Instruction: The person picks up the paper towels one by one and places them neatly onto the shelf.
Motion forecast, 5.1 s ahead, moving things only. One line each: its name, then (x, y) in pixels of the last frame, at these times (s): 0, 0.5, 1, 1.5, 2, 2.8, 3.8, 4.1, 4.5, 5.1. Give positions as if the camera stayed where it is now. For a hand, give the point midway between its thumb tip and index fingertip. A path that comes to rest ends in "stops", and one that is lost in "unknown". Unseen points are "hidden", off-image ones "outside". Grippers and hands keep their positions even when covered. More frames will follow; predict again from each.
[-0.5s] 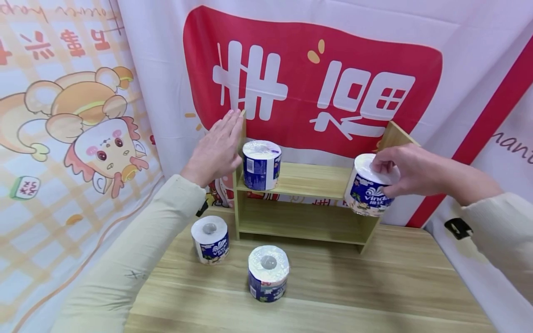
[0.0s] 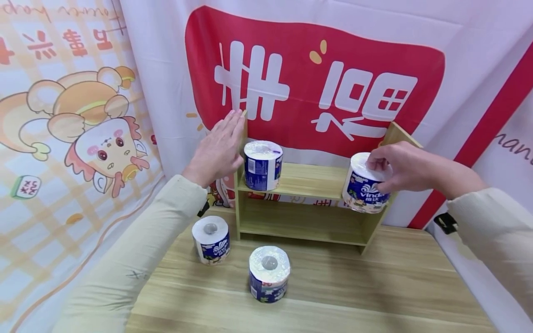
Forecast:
right hand: (366, 181) (364, 176) (365, 173) (367, 173) (366, 172) (366, 171) (368, 170) (370, 169) (373, 163) (383, 148)

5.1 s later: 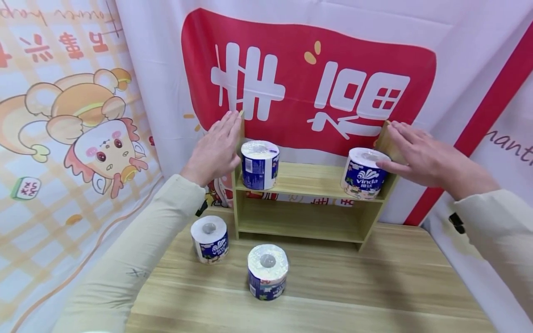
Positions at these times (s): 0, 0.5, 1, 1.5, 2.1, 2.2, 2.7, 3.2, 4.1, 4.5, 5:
right hand: (376, 146) (385, 143) (387, 140) unknown

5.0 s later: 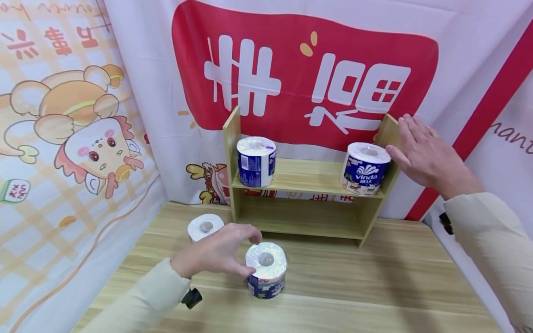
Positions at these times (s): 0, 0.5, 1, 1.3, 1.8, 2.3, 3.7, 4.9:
left hand: (255, 256) (260, 266) (262, 270) (264, 272) (265, 276) (264, 275) (265, 276) (258, 274)

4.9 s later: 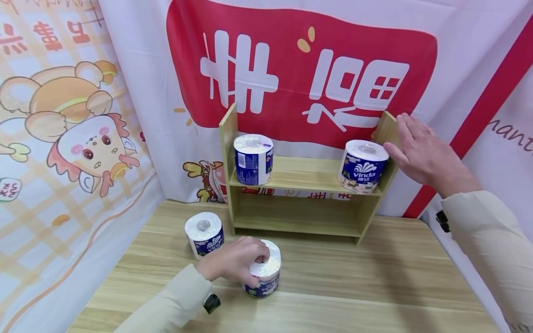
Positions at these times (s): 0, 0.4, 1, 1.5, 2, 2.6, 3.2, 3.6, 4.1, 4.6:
blue-wrapped paper roll: (261, 268) (260, 266) (255, 260) (250, 252) (251, 244) (253, 239) (252, 233) (254, 229) (259, 225) (264, 223)
left hand: (255, 273) (255, 270) (249, 263) (247, 256) (247, 248) (251, 240) (251, 235) (252, 231) (256, 227) (261, 225)

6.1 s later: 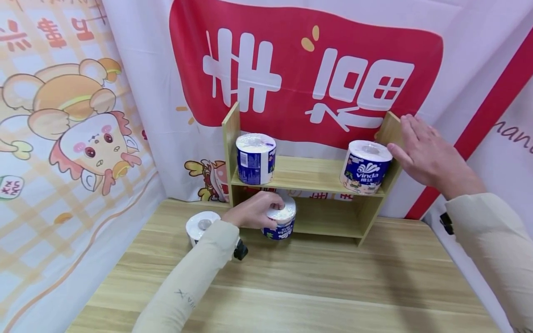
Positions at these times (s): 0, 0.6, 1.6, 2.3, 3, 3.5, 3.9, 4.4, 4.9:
left hand: (277, 216) (277, 215) (279, 209) (277, 209) (271, 213) (257, 216) (244, 217) (227, 221) (215, 223)

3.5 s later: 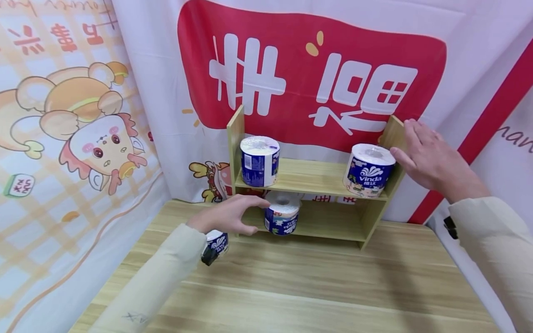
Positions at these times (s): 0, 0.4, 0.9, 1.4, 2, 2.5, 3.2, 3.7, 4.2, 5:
left hand: (260, 217) (247, 219) (231, 222) (218, 224) (204, 231) (201, 234) (204, 238) stops

